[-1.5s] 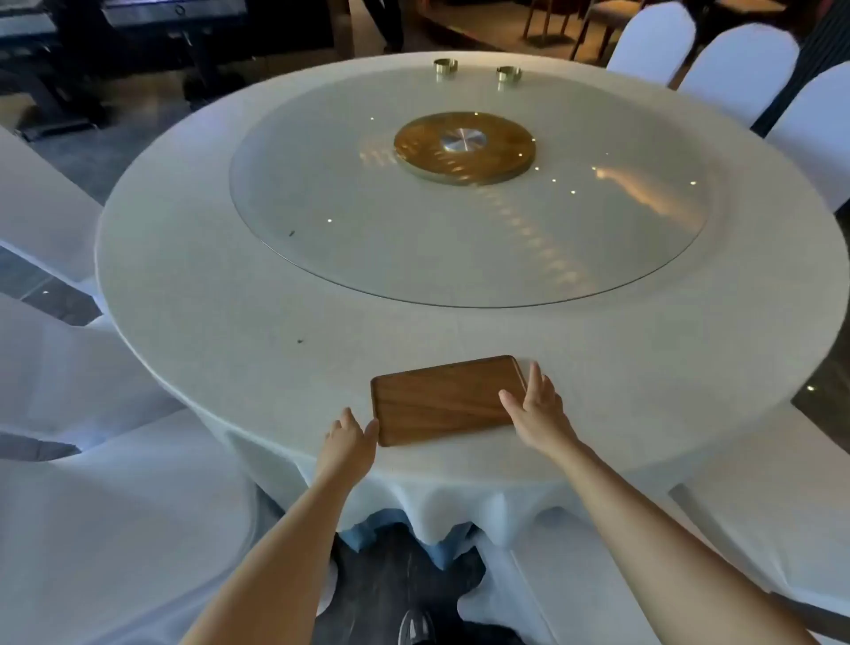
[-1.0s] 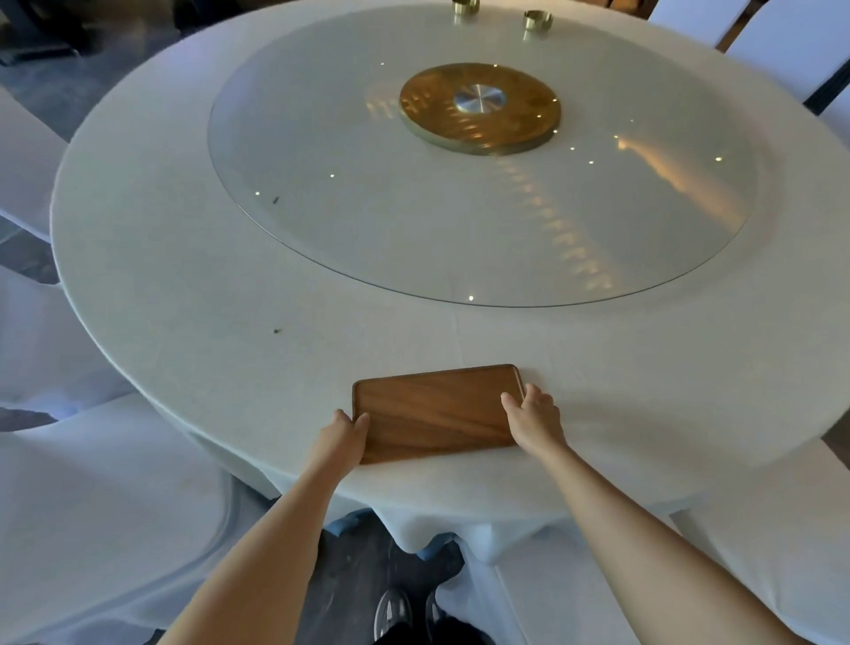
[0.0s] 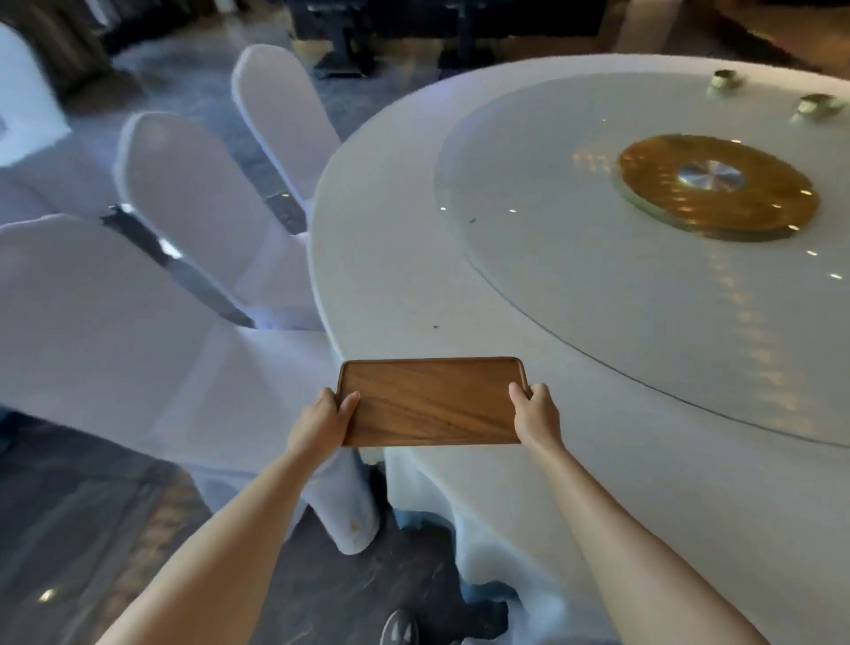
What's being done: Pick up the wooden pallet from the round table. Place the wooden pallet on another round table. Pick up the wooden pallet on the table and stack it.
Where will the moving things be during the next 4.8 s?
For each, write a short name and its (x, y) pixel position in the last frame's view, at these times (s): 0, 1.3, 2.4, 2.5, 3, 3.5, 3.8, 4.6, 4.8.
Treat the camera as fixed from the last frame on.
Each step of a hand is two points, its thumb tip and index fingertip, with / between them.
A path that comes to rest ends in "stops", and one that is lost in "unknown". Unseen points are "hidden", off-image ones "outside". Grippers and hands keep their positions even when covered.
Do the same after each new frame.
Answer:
light brown wooden tray: (432, 402) outside outside outside outside outside outside outside outside
left hand: (353, 390)/(335, 412) outside outside outside outside outside outside outside outside
right hand: (515, 381)/(520, 400) outside outside outside outside outside outside outside outside

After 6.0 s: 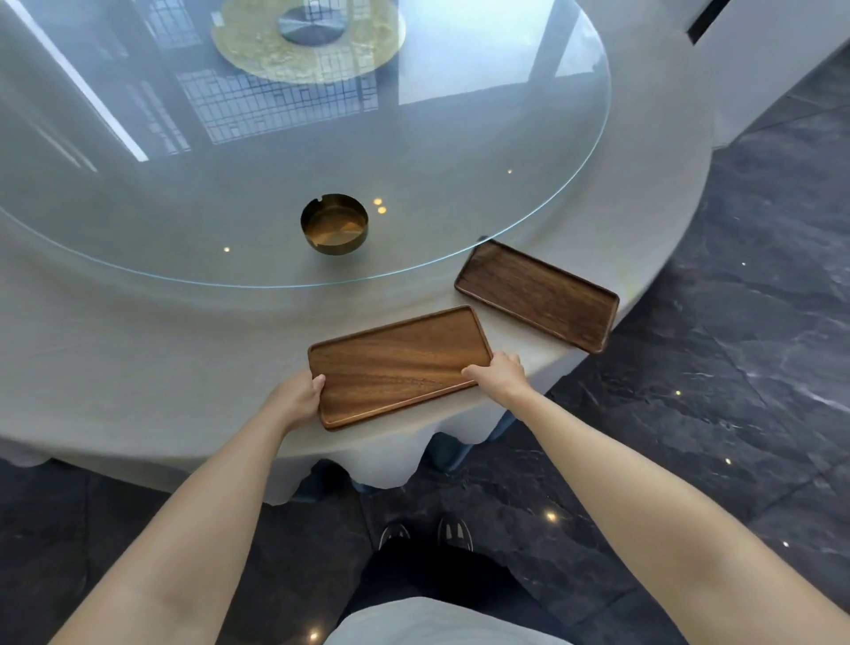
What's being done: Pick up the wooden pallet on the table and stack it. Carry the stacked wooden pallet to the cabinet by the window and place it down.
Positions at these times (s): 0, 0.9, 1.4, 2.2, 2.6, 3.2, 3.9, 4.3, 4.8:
light brown wooden tray: (401, 366) (394, 385) (394, 385) (394, 385) (394, 385) hidden hidden hidden hidden
dark brown wooden tray: (537, 295) (538, 297) (558, 305) (415, 341) (400, 364) (403, 365) (403, 364) (412, 365) (559, 338)
left hand: (320, 374)/(318, 384) (478, 280)/(450, 278) (485, 279)/(463, 290) (324, 343)/(319, 369) (310, 371)/(307, 390) (317, 384)/(319, 411) (318, 370)/(314, 394) (331, 365)/(329, 394) (487, 301)/(475, 330)
right hand: (464, 365)/(490, 356) (608, 320)/(609, 329) (631, 324)/(621, 336) (494, 322)/(490, 341) (480, 341)/(484, 352) (488, 333)/(493, 346) (484, 326)/(479, 352) (496, 333)/(482, 352) (658, 350)/(625, 363)

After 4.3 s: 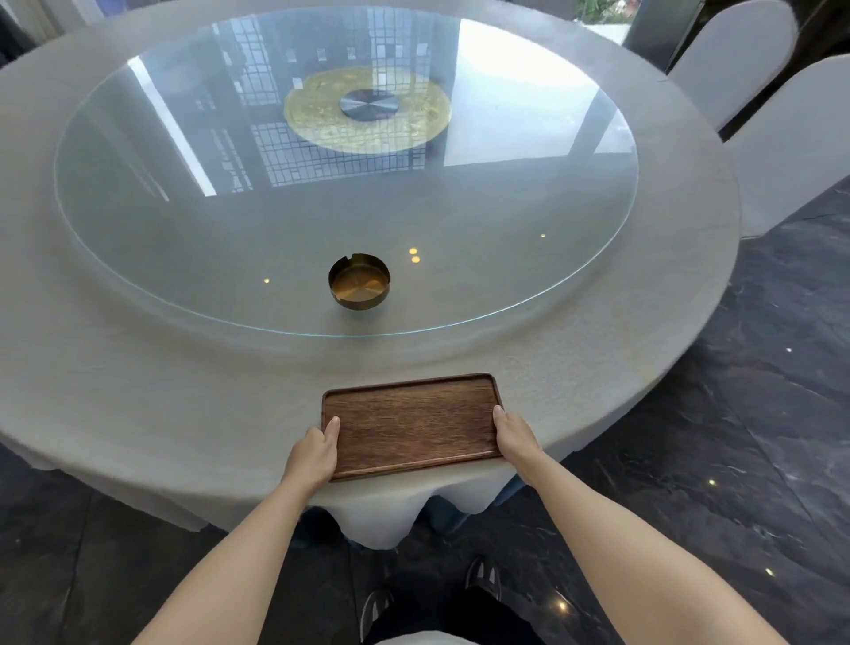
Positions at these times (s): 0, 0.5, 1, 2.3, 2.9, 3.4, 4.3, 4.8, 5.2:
dark brown wooden tray: (413, 426) (562, 419) outside outside outside outside outside outside outside
left hand: (334, 416)/(328, 444) (492, 372)/(477, 400) (795, 351)/(773, 376) outside outside outside outside outside outside
right hand: (500, 404)/(485, 421) (666, 445)/(631, 454) outside outside outside outside outside outside outside

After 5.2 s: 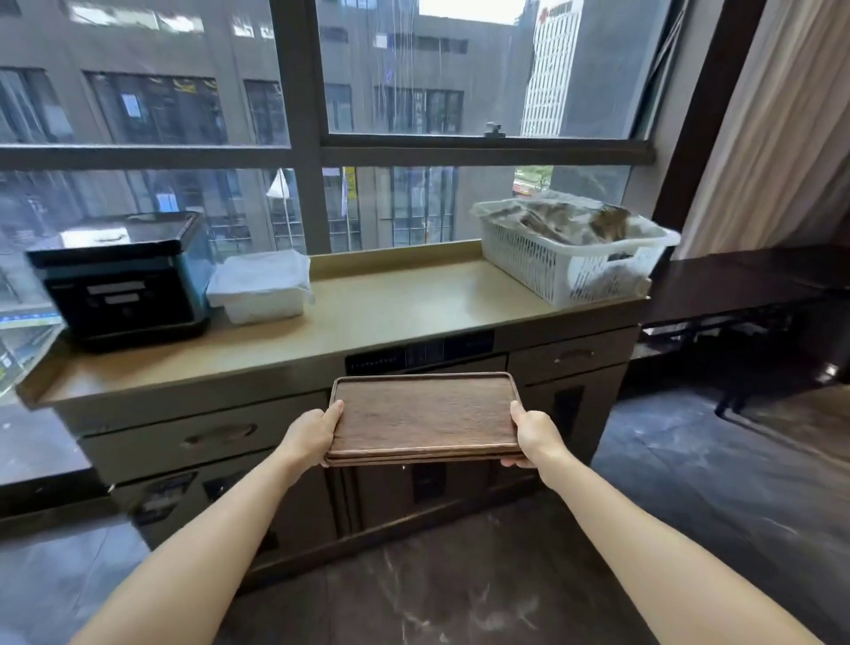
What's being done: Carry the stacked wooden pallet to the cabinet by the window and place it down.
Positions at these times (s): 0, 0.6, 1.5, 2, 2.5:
dark brown wooden tray: (424, 416) (396, 279) (379, 275) stops
left hand: (340, 398)/(335, 436) (350, 273)/(351, 288) (344, 268)/(346, 281) (340, 274)/(344, 284) (340, 270)/(339, 274)
right hand: (516, 401)/(504, 425) (446, 268)/(443, 283) (416, 264)/(414, 279) (413, 262)/(414, 275) (409, 260)/(414, 270)

